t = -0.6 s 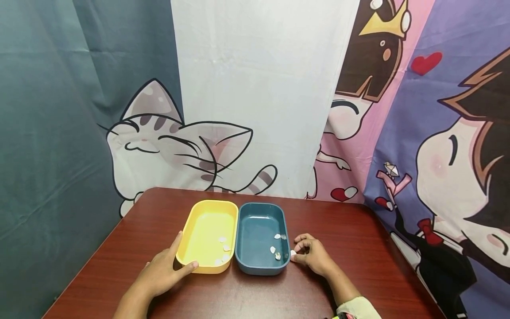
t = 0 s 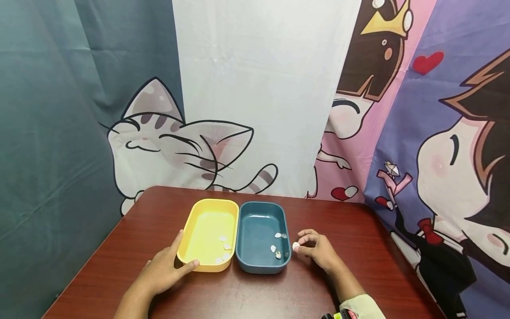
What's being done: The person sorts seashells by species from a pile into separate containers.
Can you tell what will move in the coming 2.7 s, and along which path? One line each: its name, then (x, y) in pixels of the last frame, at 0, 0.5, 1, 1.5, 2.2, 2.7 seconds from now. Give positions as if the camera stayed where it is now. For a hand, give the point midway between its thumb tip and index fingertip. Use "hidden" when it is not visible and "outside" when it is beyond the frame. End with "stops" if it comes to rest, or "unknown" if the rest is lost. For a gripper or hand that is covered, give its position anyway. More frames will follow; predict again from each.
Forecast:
small white seashell: (296, 246) (298, 239) (292, 235) (282, 230) (262, 227) (244, 229)
right hand: (295, 249) (297, 241) (291, 238) (282, 232) (262, 229) (243, 230)

